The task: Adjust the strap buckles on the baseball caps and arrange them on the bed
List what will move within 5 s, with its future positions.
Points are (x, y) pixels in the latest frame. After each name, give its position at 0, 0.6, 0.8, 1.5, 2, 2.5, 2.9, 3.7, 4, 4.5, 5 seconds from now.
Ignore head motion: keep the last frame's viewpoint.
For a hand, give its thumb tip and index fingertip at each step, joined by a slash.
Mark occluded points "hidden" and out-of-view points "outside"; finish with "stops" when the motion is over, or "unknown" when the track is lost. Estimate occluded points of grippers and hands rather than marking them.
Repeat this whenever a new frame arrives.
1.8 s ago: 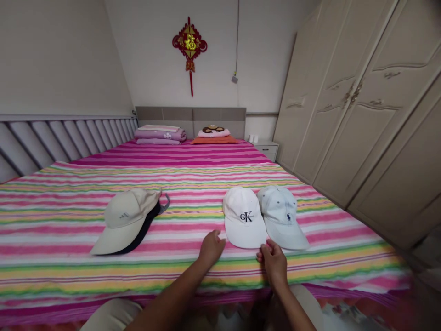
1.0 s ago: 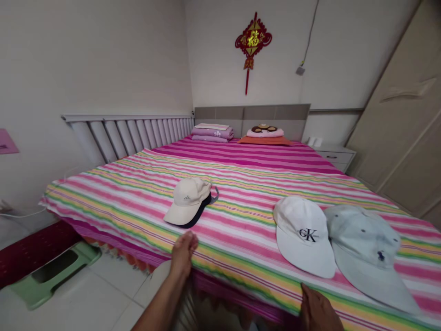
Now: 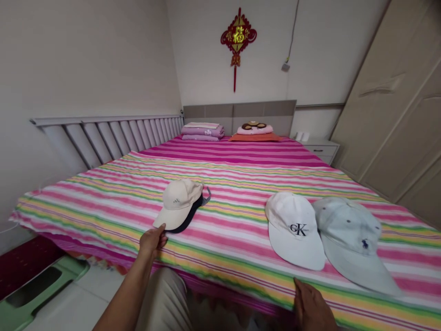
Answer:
beige Adidas baseball cap: (177, 202) (178, 192) (185, 182) (237, 258) (249, 292) (262, 302) (244, 313) (241, 323) (243, 326) outside outside
left hand: (166, 223)/(161, 231) (165, 209)/(164, 203) (176, 215)/(173, 201) (215, 295)/(223, 287) (206, 259)/(212, 263) (224, 270)/(230, 265) (227, 254)/(226, 251) (241, 268)/(240, 261) (242, 271)/(243, 260) (252, 295)/(251, 272) (240, 266)/(241, 262)
right hand: (298, 291)/(294, 278) (279, 300)/(274, 288) (265, 297)/(259, 288) (268, 240)/(260, 231) (287, 264)/(281, 256) (308, 288)/(290, 265) (295, 302)/(272, 286) (285, 273)/(277, 280) (267, 273)/(269, 289) (257, 272)/(264, 289) (267, 268)/(259, 291)

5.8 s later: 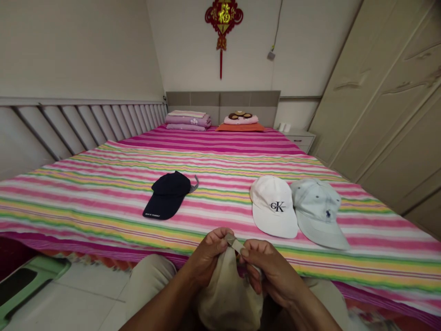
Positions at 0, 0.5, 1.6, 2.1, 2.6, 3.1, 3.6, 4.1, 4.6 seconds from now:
left hand: (228, 242)/(231, 236) (231, 248)/(236, 240) (234, 255)/(236, 243) (235, 254)/(235, 241) (238, 257)/(236, 242) (236, 254)/(234, 241) (236, 256)/(233, 242) (230, 245)/(233, 242) (235, 255)/(231, 252)
right hand: (241, 248)/(244, 263) (240, 248)/(244, 263) (242, 248)/(247, 251) (246, 246)/(254, 246) (244, 246)/(255, 244) (243, 243)/(250, 259) (237, 248)/(246, 258) (239, 254)/(244, 256) (245, 260)/(247, 262)

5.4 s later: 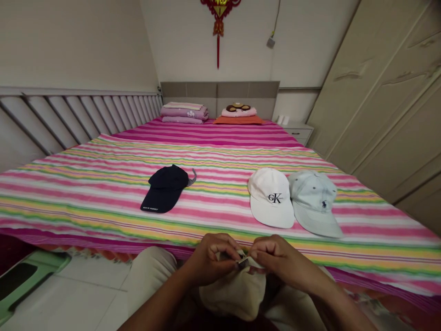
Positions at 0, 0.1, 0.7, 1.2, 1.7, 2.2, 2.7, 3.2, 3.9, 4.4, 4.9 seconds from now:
left hand: (240, 264)/(243, 263) (241, 264)/(243, 264) (238, 269)/(242, 271) (238, 264)/(235, 265) (242, 271)/(238, 261) (238, 256)/(232, 253) (238, 255)/(234, 254) (242, 260)/(236, 251) (239, 256)/(236, 246) (237, 260)/(233, 248) (234, 261)/(230, 247)
right hand: (248, 254)/(256, 272) (247, 253)/(254, 271) (251, 260)/(259, 266) (245, 253)/(253, 264) (249, 252)/(257, 261) (250, 246)/(255, 258) (243, 249)/(250, 260) (245, 249)/(252, 259) (246, 244)/(250, 256) (241, 248)/(249, 254) (237, 249)/(240, 254)

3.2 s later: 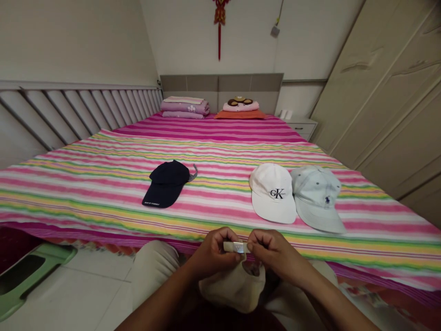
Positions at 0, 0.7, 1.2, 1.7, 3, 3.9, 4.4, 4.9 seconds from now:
beige Adidas baseball cap: (232, 281) (233, 281) (232, 282) (231, 283) (227, 285) (224, 280) (219, 278) (229, 278)
left hand: (243, 255)/(237, 246) (241, 251)/(237, 241) (238, 255)/(234, 243) (235, 256)/(232, 242) (229, 244)/(228, 249) (210, 228)/(208, 231) (203, 207)/(205, 218) (189, 215)/(198, 227)
right hand: (247, 244)/(253, 254) (248, 239)/(251, 251) (242, 244)/(250, 249) (238, 244)/(241, 249) (232, 240)/(238, 247) (250, 241)/(247, 250) (261, 243)/(234, 246) (282, 238)/(272, 241)

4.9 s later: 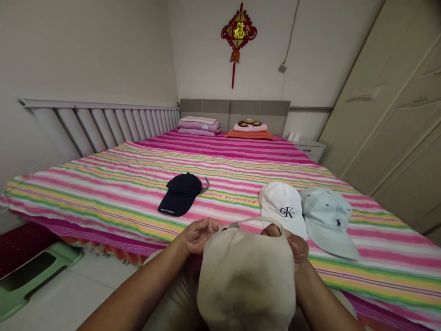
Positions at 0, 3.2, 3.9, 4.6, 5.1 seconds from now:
beige Adidas baseball cap: (246, 279) (235, 245) (239, 193) (240, 200) (242, 202)
left hand: (209, 221)/(216, 232) (211, 249)/(216, 241) (223, 192)/(226, 193) (228, 203)/(227, 200) (230, 206)/(229, 202)
right hand: (294, 244)/(285, 247) (250, 223)/(244, 222) (249, 209)/(249, 210) (250, 216)/(252, 218) (251, 223)/(257, 219)

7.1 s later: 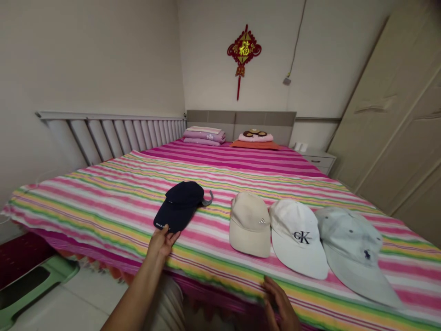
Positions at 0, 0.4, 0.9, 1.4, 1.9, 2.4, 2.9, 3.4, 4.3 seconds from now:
dark navy baseball cap: (180, 205) (158, 203) (157, 192) (230, 252) (254, 296) (266, 320) outside outside outside
left hand: (169, 225)/(167, 221) (153, 227)/(150, 227) (152, 215)/(149, 217) (226, 315)/(226, 294) (206, 265)/(210, 266) (211, 279)/(219, 270) (214, 291)/(228, 279) (243, 272)/(247, 261) (264, 298)/(256, 286)
right hand: (265, 300)/(261, 283) (265, 300)/(261, 285) (264, 300)/(260, 286) (267, 269)/(239, 237) (294, 283)/(273, 261) (345, 325)/(299, 303) outside/(311, 324) (329, 323)/(316, 324) (259, 291)/(265, 300)

